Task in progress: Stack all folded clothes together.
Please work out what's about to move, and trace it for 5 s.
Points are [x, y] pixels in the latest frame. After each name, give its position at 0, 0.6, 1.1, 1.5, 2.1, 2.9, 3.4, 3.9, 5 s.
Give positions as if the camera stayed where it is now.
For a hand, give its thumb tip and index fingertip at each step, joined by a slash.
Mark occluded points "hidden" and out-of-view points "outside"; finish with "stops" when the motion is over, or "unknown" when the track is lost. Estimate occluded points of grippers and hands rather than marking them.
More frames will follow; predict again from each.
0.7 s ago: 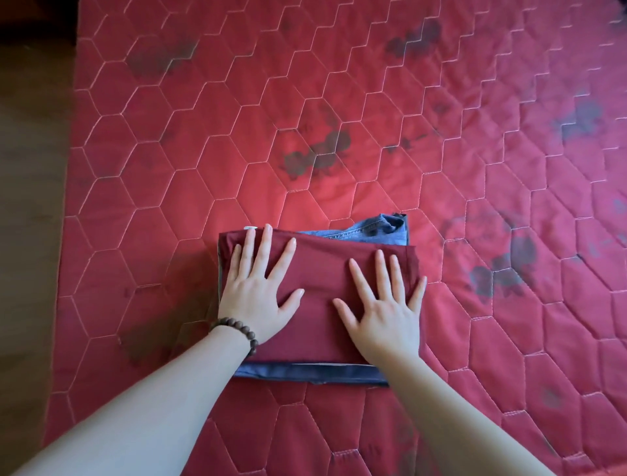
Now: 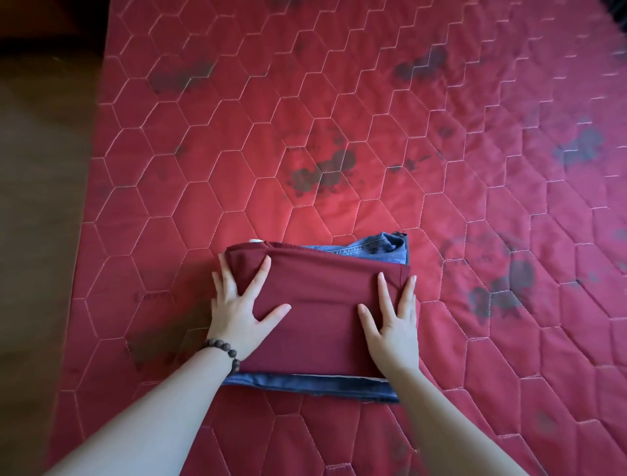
stack of folded clothes with maroon top and blue jeans: [315, 316] [316, 338] [317, 378] outside hidden hidden hidden outside outside
left hand: [289, 304]/[267, 258] [277, 337]/[255, 281] [276, 387]/[255, 320] outside/[193, 434] unknown
right hand: [360, 307]/[379, 274] [370, 331]/[393, 296] [373, 367]/[394, 325] outside/[405, 427] unknown

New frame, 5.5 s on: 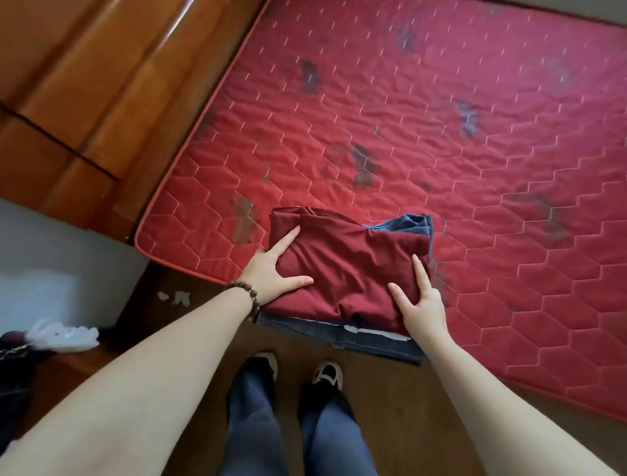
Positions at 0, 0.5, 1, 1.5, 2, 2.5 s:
stack of folded clothes with maroon top and blue jeans: [349, 281] [341, 268] stops
left hand: [317, 277]/[299, 223] [320, 264]/[313, 227] [327, 248]/[335, 234] [331, 264]/[334, 239] [321, 259]/[319, 228] [295, 303]/[316, 260]
right hand: [389, 282]/[413, 252] [372, 276]/[392, 258] [358, 257]/[369, 239] [353, 271]/[368, 253] [343, 281]/[372, 255] [345, 321]/[367, 279]

